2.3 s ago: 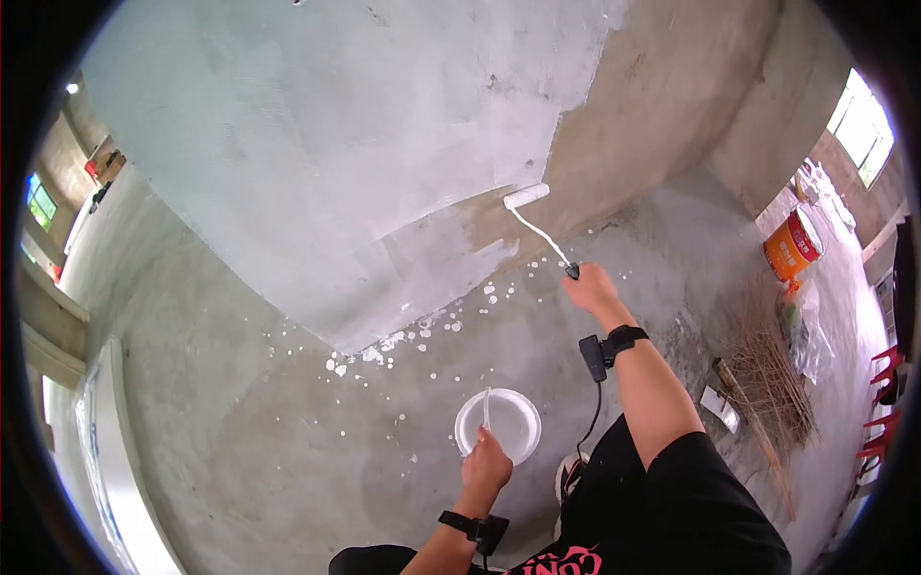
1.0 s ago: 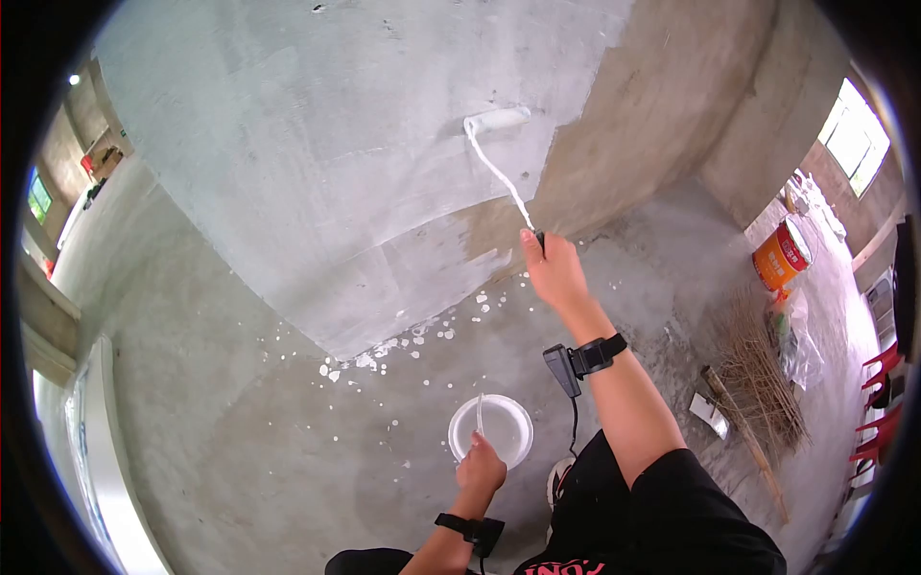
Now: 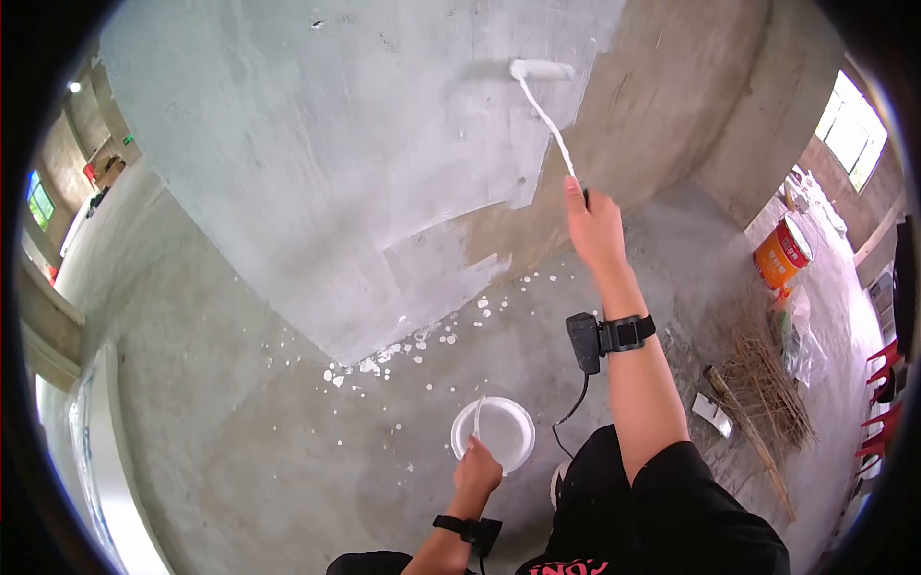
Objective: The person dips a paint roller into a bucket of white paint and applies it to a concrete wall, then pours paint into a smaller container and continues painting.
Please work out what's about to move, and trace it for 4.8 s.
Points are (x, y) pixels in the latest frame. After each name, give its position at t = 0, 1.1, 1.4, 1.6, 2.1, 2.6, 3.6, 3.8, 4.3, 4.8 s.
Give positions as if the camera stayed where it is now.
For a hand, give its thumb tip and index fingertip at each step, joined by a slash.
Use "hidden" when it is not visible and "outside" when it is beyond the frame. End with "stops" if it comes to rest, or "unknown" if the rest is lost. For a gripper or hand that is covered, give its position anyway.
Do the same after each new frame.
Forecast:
paint roller with black handle: (550, 125) (551, 132) outside (544, 40) (526, 150) (493, 66) outside (592, 10) (519, 226) (360, 208)
right hand: (568, 182)/(574, 211) (573, 184)/(586, 201) (586, 58)/(604, 86) (561, 100)/(578, 131) (546, 204)/(561, 219) (511, 133)/(529, 161) outside/(617, 29) (606, 53)/(618, 89) (549, 271)/(568, 280) (433, 227)/(460, 211)

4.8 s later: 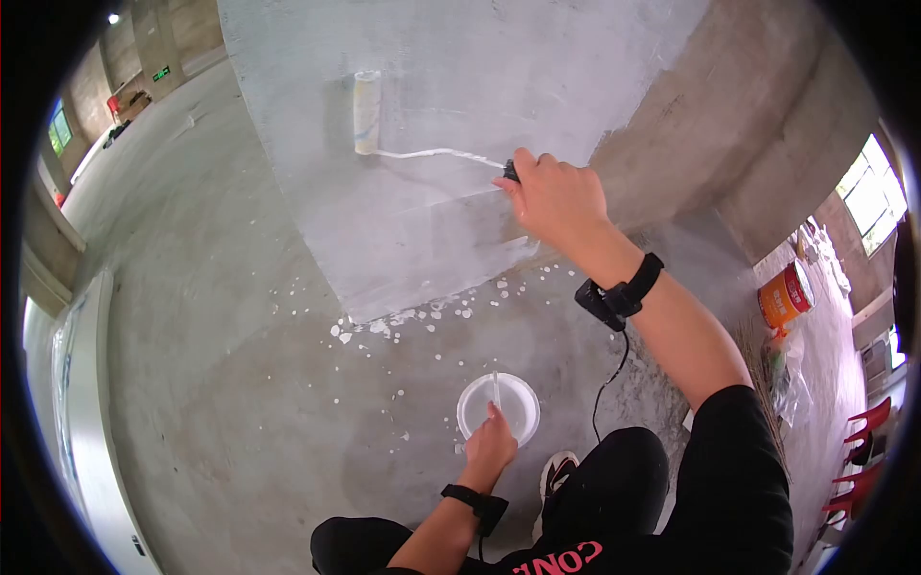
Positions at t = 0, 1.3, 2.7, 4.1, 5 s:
paint roller with black handle: (440, 151) (459, 209) (567, 222) (457, 304) (468, 267)
left hand: (502, 435)/(486, 405) (506, 435)/(489, 406) (499, 426)/(480, 408) (486, 454)/(481, 437) (472, 452)/(462, 439)
right hand: (509, 183)/(535, 175) (516, 233)/(535, 229) (601, 247)/(613, 247) (485, 317)/(484, 339) (480, 269)/(487, 279)

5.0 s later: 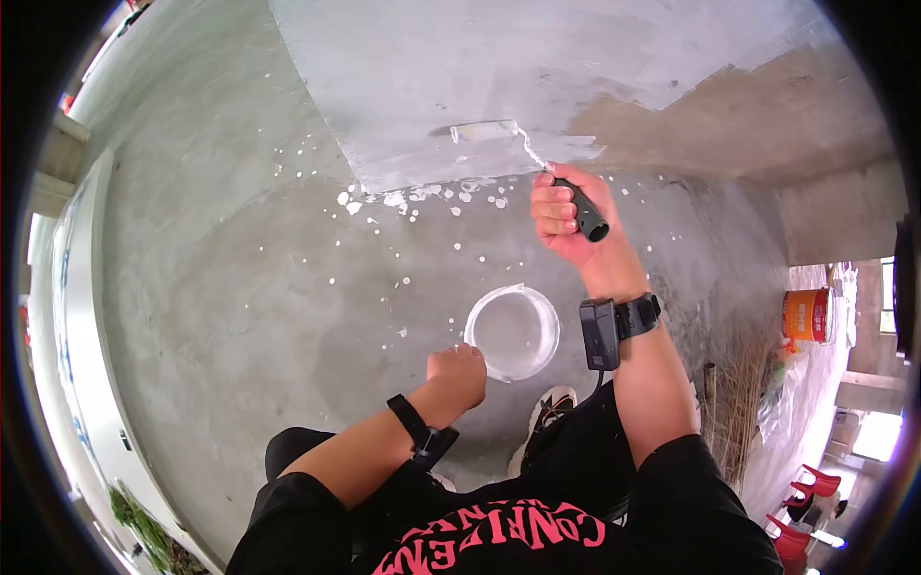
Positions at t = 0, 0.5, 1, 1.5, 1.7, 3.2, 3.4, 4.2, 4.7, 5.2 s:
paint roller with black handle: (537, 158) (563, 136) (632, 137) (669, 184) (710, 200) hidden hidden hidden hidden hidden
small white paint bucket: (512, 332) (512, 332) (519, 330) (569, 303) (602, 305) hidden hidden hidden hidden hidden
left hand: (477, 380)/(467, 360) (478, 381)/(466, 359) (483, 366)/(469, 353) (534, 338)/(535, 327) (570, 330)/(571, 323) unknown
right hand: (552, 165)/(559, 182) (597, 157)/(598, 177) (650, 170)/(645, 196) (667, 225)/(680, 281) (713, 249)/(707, 286) unknown

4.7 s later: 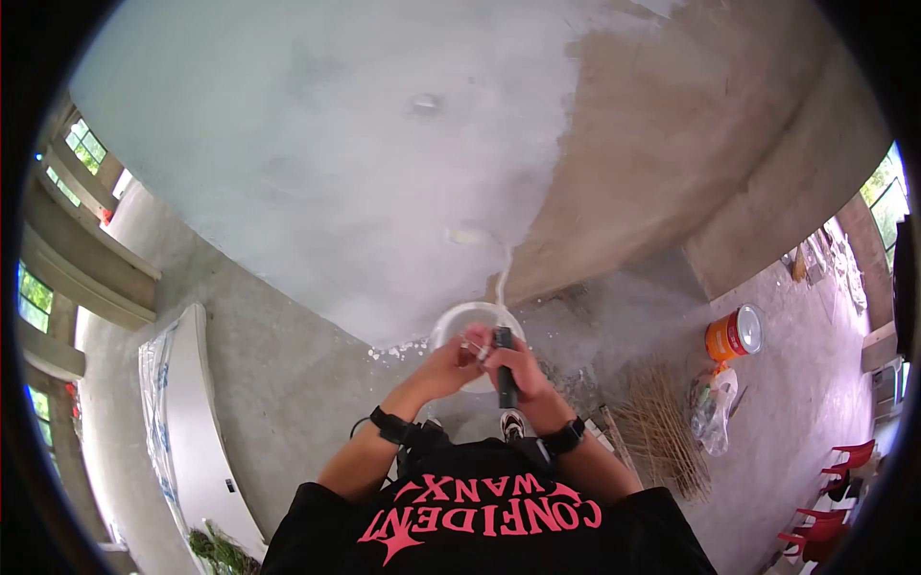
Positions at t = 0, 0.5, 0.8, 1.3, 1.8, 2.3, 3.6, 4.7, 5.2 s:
paint roller with black handle: (501, 287) (526, 319) (509, 319) (469, 336) (433, 306) (431, 334) (442, 313) (445, 313) (397, 341)
small white paint bucket: (475, 342) (446, 392) (388, 436) (376, 482) (410, 477) (439, 478) (411, 448) (417, 455) (418, 456)
left hand: (481, 368)/(478, 353) (419, 384)/(423, 392) (379, 451)/(388, 451) (369, 487)/(375, 488) (414, 497)/(417, 497) (448, 495)/(450, 494) (423, 453)/(424, 452) (432, 458)/(433, 457) (431, 458)/(431, 457)
right hand: (492, 359)/(480, 337) (531, 374)/(529, 374) (523, 351)/(529, 353) (488, 349)/(501, 347) (446, 314)/(453, 315) (442, 338)/(448, 334) (457, 316)/(468, 306) (463, 322)/(474, 316) (416, 344)/(425, 337)

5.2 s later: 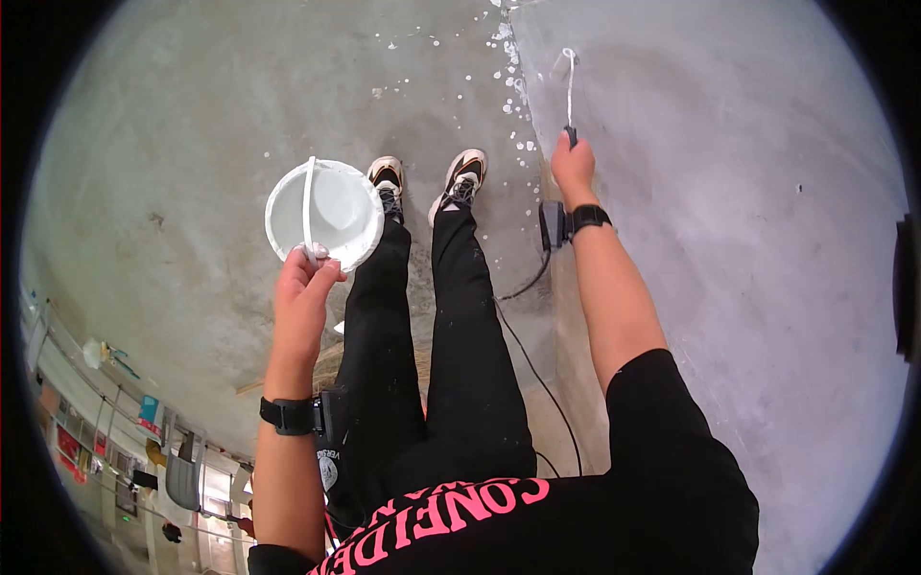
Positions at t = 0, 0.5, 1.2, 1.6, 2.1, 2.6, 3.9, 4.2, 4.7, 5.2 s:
paint roller with black handle: (570, 95) (626, 231) (569, 117) (623, 237) (555, 106) (611, 190) (682, 481) (675, 514) (661, 510) (623, 486)
small white paint bucket: (325, 214) (327, 205) (324, 217) (325, 212) (338, 210) (358, 228) (680, 498) (688, 523) (674, 521) (648, 492)
left hand: (334, 264)/(333, 255) (332, 266)/(332, 256) (331, 263)/(330, 256) (332, 285)/(330, 270) (333, 255)/(333, 246) (343, 296)/(344, 285) (695, 517)/(673, 525) (719, 521)/(701, 528) (687, 519)/(664, 517) (660, 496)/(646, 484)
right hand: (563, 138)/(569, 151) (611, 279)/(614, 284) (566, 150)/(573, 165) (609, 278)/(613, 282) (553, 135)/(558, 144) (611, 233)/(617, 241) (633, 507)/(641, 492) (635, 530)/(650, 514) (649, 520)/(646, 508) (620, 491)/(615, 485)

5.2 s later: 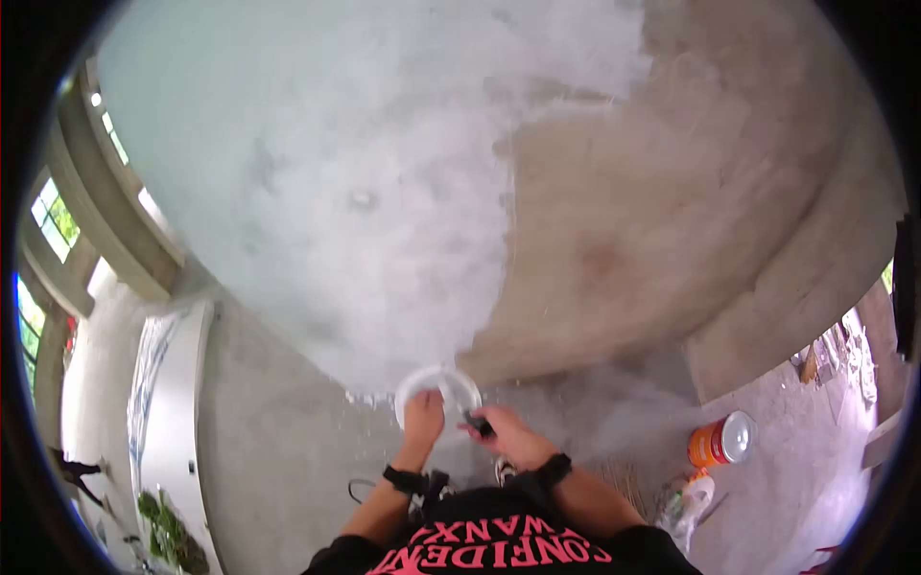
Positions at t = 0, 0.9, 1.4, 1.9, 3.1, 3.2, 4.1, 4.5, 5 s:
paint roller with black handle: (465, 410) (482, 413) (487, 411) (500, 413) (525, 411) (531, 409) (515, 416) (504, 410) (511, 416)
small white paint bucket: (437, 400) (452, 410) (454, 415) (457, 408) (463, 395) (468, 393) (452, 387) (435, 403) (437, 402)
left hand: (435, 391)/(436, 401) (453, 385)/(457, 396) (458, 396)/(460, 399) (443, 391)/(441, 392) (445, 364)/(451, 372) (448, 360)/(452, 366) (446, 354)/(446, 365) (417, 369)/(418, 376) (408, 369)/(412, 374)
right hand: (472, 411)/(470, 415) (495, 417)/(486, 425) (483, 421)/(479, 422) (511, 418)/(506, 423) (580, 440)/(568, 432) (590, 441)/(579, 428) (554, 470)/(565, 462) (541, 469)/(555, 465) (537, 475)/(548, 471)

